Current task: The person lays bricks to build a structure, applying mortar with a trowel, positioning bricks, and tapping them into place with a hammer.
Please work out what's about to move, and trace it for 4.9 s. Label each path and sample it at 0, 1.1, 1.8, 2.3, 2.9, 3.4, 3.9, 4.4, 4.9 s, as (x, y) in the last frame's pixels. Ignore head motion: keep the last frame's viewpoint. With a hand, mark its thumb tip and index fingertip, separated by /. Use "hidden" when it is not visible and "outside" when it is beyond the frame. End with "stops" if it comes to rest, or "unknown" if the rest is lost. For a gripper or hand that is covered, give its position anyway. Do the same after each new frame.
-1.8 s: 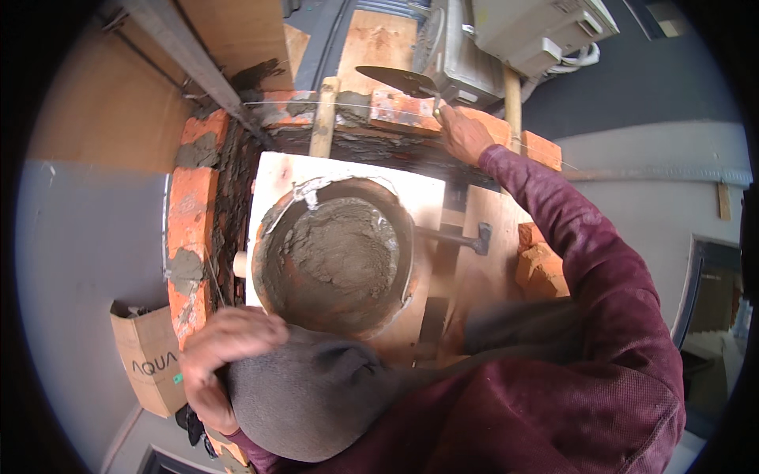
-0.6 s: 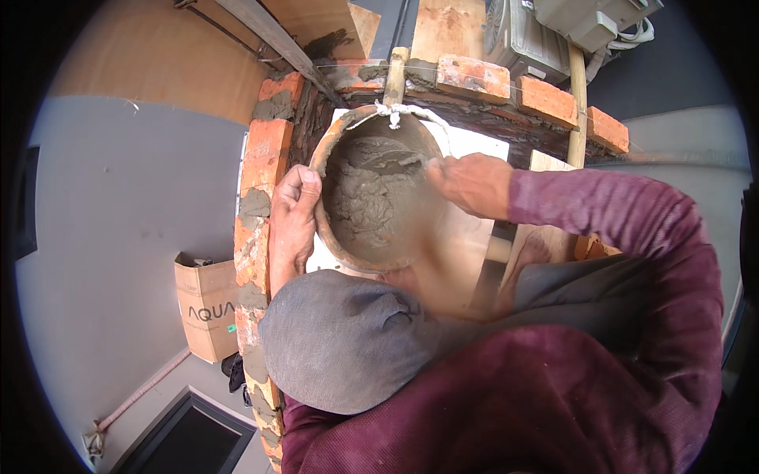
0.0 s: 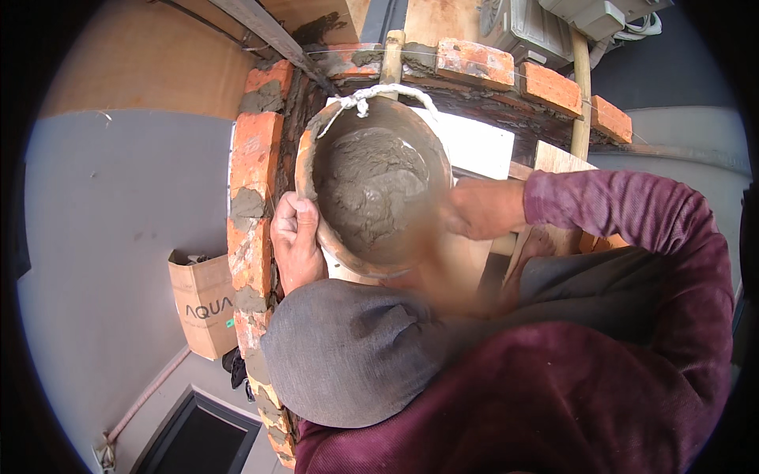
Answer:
mortar bucket with rope handle: (372, 186) (336, 191) (340, 187) (355, 179) (359, 173) (369, 181) (362, 179) (358, 173) (337, 184)
trowel with wooden handle: (403, 196) (395, 32) (410, 16) (391, 158) (407, 195) (411, 153) (397, 193) (395, 201) (392, 38)
left hand: (304, 193)/(312, 209) (260, 241)/(277, 234) (272, 223)/(278, 226) (293, 194)/(304, 201) (302, 194)/(308, 203) (310, 203)/(313, 207) (310, 206)/(314, 204) (296, 214)/(303, 213) (269, 237)/(281, 233)
right hand: (447, 227)/(452, 214) (442, 47)/(456, 52) (501, 45)/(496, 30) (460, 175)/(443, 159) (483, 207)/(464, 180) (480, 166)/(480, 150) (442, 222)/(451, 214) (460, 215)/(478, 210) (449, 48)/(459, 58)

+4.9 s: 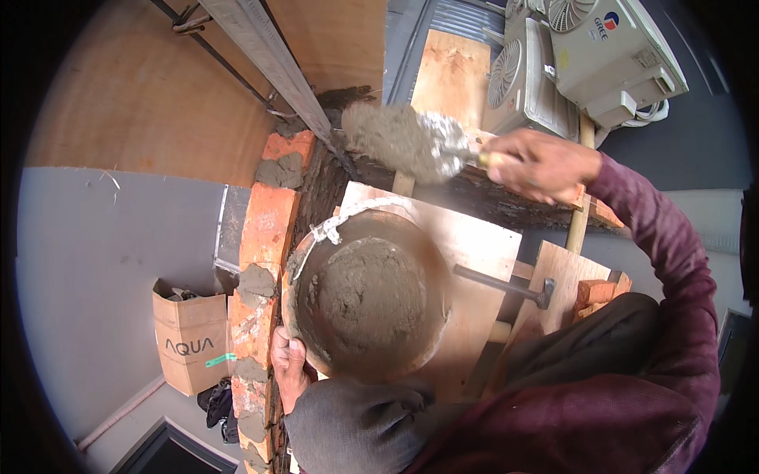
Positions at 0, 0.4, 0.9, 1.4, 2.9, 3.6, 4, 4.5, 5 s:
mortar bucket with rope handle: (366, 295) (369, 292) (367, 294) (368, 293) (411, 306) (409, 304) (406, 297) (392, 298) (392, 282)
trowel with wooden handle: (436, 147) (381, 94) (413, 130) (415, 132) (433, 274) (427, 315) (430, 319) (464, 248) (391, 99)
left hand: (294, 337)/(303, 330) (296, 339)/(304, 329) (293, 340)/(300, 330) (295, 341)/(302, 330) (354, 324)/(357, 320) (357, 328)/(358, 319) (360, 325)/(359, 317) (329, 316)/(331, 306) (325, 319)/(330, 312)
right hand: (492, 173)/(496, 180) (421, 121)/(418, 118) (433, 130)/(440, 125) (436, 140)/(448, 133) (485, 301)/(485, 287) (478, 338)/(486, 334) (478, 345)/(490, 336) (537, 280)/(533, 276) (436, 125)/(435, 121)

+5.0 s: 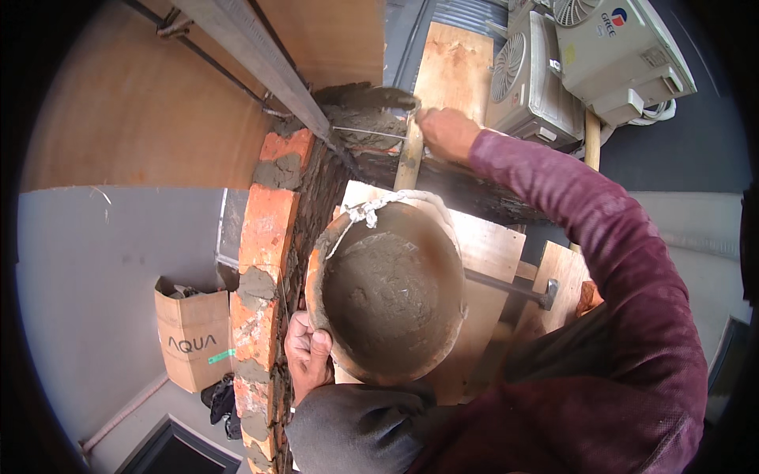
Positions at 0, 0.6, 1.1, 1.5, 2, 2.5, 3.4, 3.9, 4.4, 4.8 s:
trowel with wooden handle: (382, 100) (403, 131) (419, 131) (438, 128) (408, 134) (434, 133) (433, 136) (428, 129) (415, 104) (506, 107)
right hand: (429, 126)/(427, 121) (443, 141)/(443, 137) (451, 138)/(449, 135) (477, 138)/(478, 131) (451, 141)/(446, 141) (466, 141)/(469, 146) (463, 136)/(459, 142) (455, 135)/(463, 144) (442, 104)/(460, 116) (572, 128)/(567, 115)

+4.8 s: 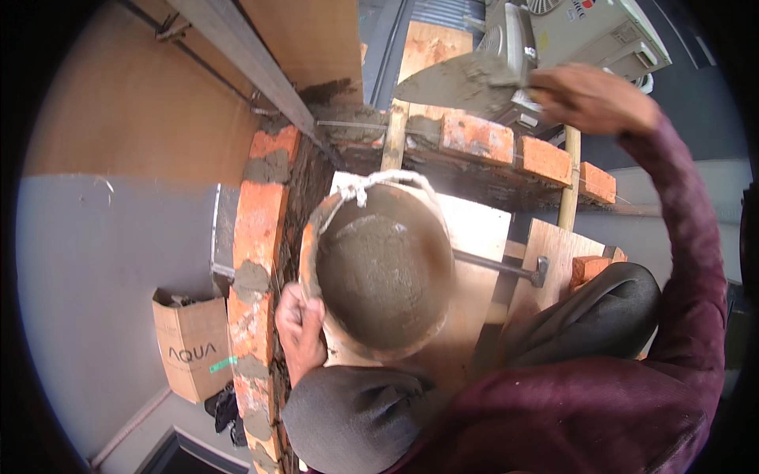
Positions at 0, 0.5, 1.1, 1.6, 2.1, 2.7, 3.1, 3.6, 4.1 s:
mortar bucket with rope handle: (378, 270) (403, 282) (402, 293) (402, 286) (364, 288) (355, 276) (337, 297) (352, 305) (357, 295)
trowel with wooden handle: (480, 85) (401, 252) (425, 285) (413, 300) (432, 187) (401, 101) (405, 113) (363, 294) (400, 310)
left hand: (315, 297)/(319, 297) (342, 290)/(343, 280) (348, 314)/(347, 305) (358, 317)/(352, 307) (296, 331)/(300, 319) (288, 337)/(293, 325) (270, 339)/(274, 328) (297, 347)/(298, 329) (232, 337)/(220, 313)
right hand: (544, 100)/(540, 89) (456, 262)/(443, 243) (471, 311)/(472, 301) (464, 312)/(477, 300) (501, 209)/(495, 210) (430, 118)/(436, 117) (428, 111)/(434, 109) (406, 306)/(400, 288) (582, 238)/(569, 201)

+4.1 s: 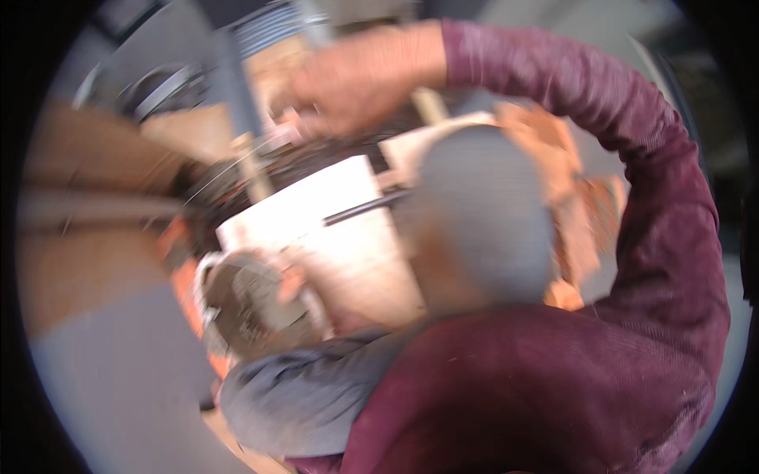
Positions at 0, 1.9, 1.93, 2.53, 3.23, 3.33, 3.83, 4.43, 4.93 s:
red brick with gray stains: hidden (592, 195) (591, 195) (593, 203) (243, 75) (195, 105) (217, 123) (230, 157) (234, 159)
left hand: (198, 380)/(191, 371) (224, 364)/(236, 307) (224, 362)/(236, 303) (234, 316)/(244, 293) (180, 74)/(192, 70) (153, 104)/(166, 100) (135, 260)/(150, 240) (217, 351)/(220, 336) (231, 342)/(231, 327)
right hand: (298, 141)/(291, 122) (595, 212)/(618, 199) (593, 213)/(617, 200) (600, 219)/(616, 201) (220, 47)/(204, 28) (188, 112)/(167, 54) (224, 129)/(183, 120) (237, 163)/(202, 158) (241, 167)/(208, 164)

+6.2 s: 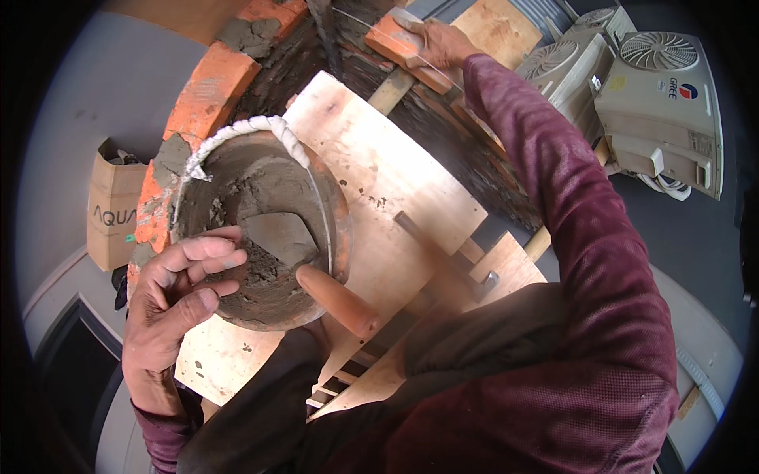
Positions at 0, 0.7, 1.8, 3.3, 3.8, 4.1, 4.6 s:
metal hammer: (445, 252) (459, 258) (573, 57) (465, 32) (462, 36) (502, 30) (551, 61)
left hand: (222, 297)/(227, 242) (523, 225)/(502, 185) (416, 58)/(408, 67) (411, 67)/(405, 72) (411, 60)/(411, 71) (417, 60)/(415, 69) (402, 64)/(393, 73)
right hand: (409, 65)/(403, 22) (471, 299)/(471, 262) (540, 46)/(532, 48) (447, 18)/(440, 23) (442, 25)/(437, 25) (468, 14)/(463, 19) (530, 46)/(519, 55)

